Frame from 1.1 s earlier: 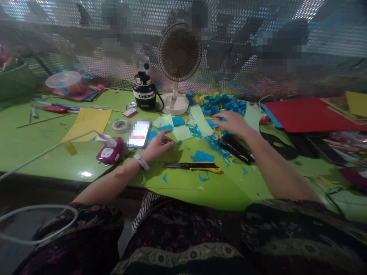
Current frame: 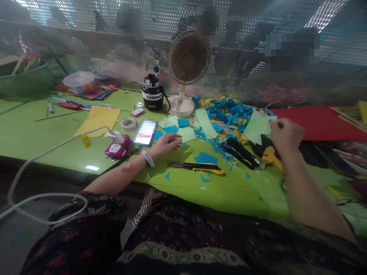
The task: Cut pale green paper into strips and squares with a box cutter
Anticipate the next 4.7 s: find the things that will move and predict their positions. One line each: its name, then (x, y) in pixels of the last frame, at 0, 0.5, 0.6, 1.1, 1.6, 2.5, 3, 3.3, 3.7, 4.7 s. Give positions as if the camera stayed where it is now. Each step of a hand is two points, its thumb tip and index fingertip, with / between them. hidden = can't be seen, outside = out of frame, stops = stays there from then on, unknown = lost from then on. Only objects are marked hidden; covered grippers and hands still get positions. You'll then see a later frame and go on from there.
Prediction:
pale green paper sheet: (259, 125) (178, 143) (181, 132) (189, 137) (187, 134) (186, 134) (186, 135) (187, 136) (184, 142) (184, 144)
left hand: (182, 141)/(182, 138) (182, 137)/(180, 142) (183, 138)/(180, 144) (188, 155)/(188, 150) (187, 151)/(188, 143) (185, 144)/(185, 142) (185, 144)/(184, 142) (185, 146)/(185, 141) (175, 141)/(175, 135) (186, 170)/(184, 165)
right hand: (268, 122)/(266, 124) (179, 157)/(177, 160) (180, 155)/(178, 157) (190, 141)/(192, 131) (188, 143)/(194, 148) (187, 143)/(195, 148) (187, 144)/(193, 147) (189, 140)/(194, 144) (186, 143)/(193, 147) (189, 148)/(191, 149)

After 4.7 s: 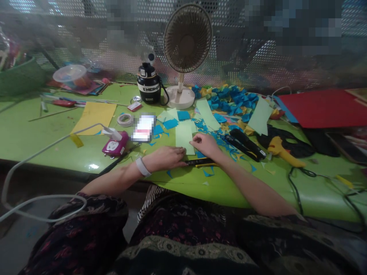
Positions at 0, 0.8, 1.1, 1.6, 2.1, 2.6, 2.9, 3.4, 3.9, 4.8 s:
yellow and black box cutter: (198, 162) (198, 162) (198, 162) (198, 162) (198, 162) (198, 162) (198, 162) (198, 162) (198, 162) (204, 173)
left hand: (188, 165)/(186, 159) (188, 171)/(186, 157) (187, 172)/(186, 157) (185, 172)/(186, 155) (185, 174)/(186, 155) (180, 170)/(183, 157) (186, 149)/(174, 155) (193, 158)/(179, 160) (179, 159)/(165, 160) (180, 147)/(173, 143)
right hand: (190, 142)/(192, 143) (193, 143)/(194, 142) (191, 154)/(193, 155) (188, 154)/(193, 155) (184, 158)/(194, 156) (188, 160)/(199, 156) (188, 158)/(199, 155) (189, 159)/(199, 155) (188, 159)/(199, 156) (201, 174)/(200, 164)

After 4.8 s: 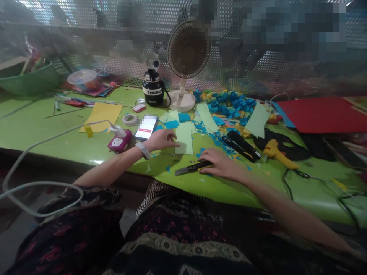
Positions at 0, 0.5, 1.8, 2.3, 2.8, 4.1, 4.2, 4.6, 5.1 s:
yellow and black box cutter: (198, 166) (209, 153) (198, 148) (200, 151) (198, 152) (193, 153) (193, 154) (188, 159) (188, 161)
pale green paper sheet: (184, 141) (184, 138) (178, 138) stops
left hand: (180, 147)/(174, 143) (182, 153)/(178, 145) (179, 165)/(184, 145) unknown
right hand: (199, 173)/(198, 164) (210, 157)/(210, 154) (200, 151)/(197, 147) (201, 154)/(196, 150) (198, 154)/(195, 151) (192, 155)/(188, 152) (192, 156)/(188, 152) (188, 163)/(184, 159) (183, 146)/(183, 141)

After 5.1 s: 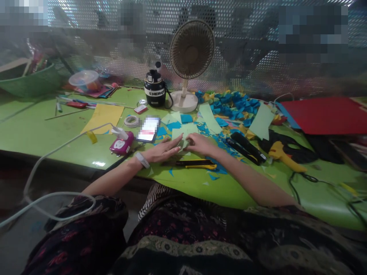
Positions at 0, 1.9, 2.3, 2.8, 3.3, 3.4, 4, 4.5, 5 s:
pale green paper sheet: (180, 138) (180, 136) (174, 139) (175, 139) (189, 132) (190, 132) (188, 135) (188, 136) (190, 138)
left hand: (180, 149)/(184, 135) (179, 136)/(176, 129) (171, 127)/(167, 126) (173, 129)/(168, 128) (181, 126)/(182, 130) (186, 129)/(185, 130) (188, 138)/(183, 129) (188, 138)/(183, 130) (191, 142)/(188, 133)
right hand: (185, 148)/(185, 142) (190, 147)/(181, 144) (195, 129)/(194, 127) (189, 135)/(183, 125) (193, 135)/(198, 140) (193, 135)/(200, 140) (193, 139)/(198, 143) (192, 139)/(197, 143) (194, 136)/(201, 142)

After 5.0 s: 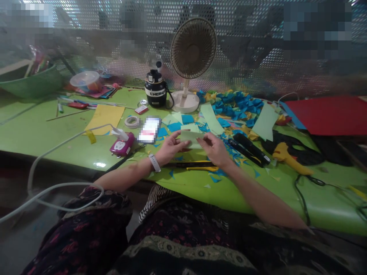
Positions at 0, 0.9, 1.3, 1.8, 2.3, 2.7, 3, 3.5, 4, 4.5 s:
yellow and black box cutter: (193, 165) (193, 165) (193, 165) (193, 165) (193, 165) (193, 165) (189, 165) (217, 155) (220, 150) (220, 151)
pale green paper sheet: (192, 140) (189, 138) (188, 137) (187, 138) (194, 135) (185, 139) (179, 125) (185, 133) (185, 137) (186, 139)
left hand: (192, 144)/(189, 134) (191, 150)/(189, 138) (191, 148)/(188, 136) (190, 148)/(186, 136) (178, 130)/(176, 122) (182, 143)/(181, 136) (178, 130)/(175, 124) (182, 138)/(182, 128) (183, 141)/(183, 131) (185, 143)/(183, 133)
right hand: (196, 138)/(202, 144) (190, 149)/(196, 150) (193, 149)/(197, 151) (193, 150)/(198, 151) (198, 144)/(203, 146) (192, 149)/(195, 150) (191, 171)/(190, 161) (222, 159)/(220, 156) (227, 157)/(223, 152) (228, 159)/(224, 153)

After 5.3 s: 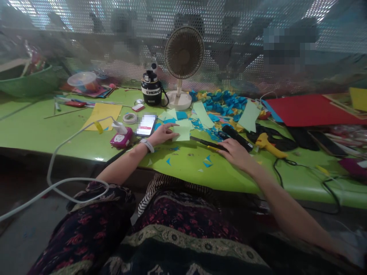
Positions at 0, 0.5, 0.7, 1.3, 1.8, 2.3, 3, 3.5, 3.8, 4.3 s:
yellow and black box cutter: (211, 144) (208, 145) (207, 145) (209, 148) (208, 148) (208, 149) (206, 151) (205, 152) (203, 152) (199, 156)
pale green paper sheet: (181, 134) (184, 138) (186, 142) (187, 141) (188, 144) stops
left hand: (180, 136)/(179, 127) (181, 142)/(182, 128) (179, 144)/(186, 135) (190, 164)/(189, 143) (182, 145)/(186, 144) (181, 145)/(188, 142) (180, 141)/(187, 135) stops
right hand: (217, 149)/(213, 146) (212, 148)/(208, 145) (211, 149)/(208, 145) (215, 152)/(211, 149) (214, 150)/(210, 148) (213, 153)/(210, 151) (210, 154)/(206, 152) (208, 155)/(204, 152) (206, 154)/(202, 152) (206, 157)/(201, 155)

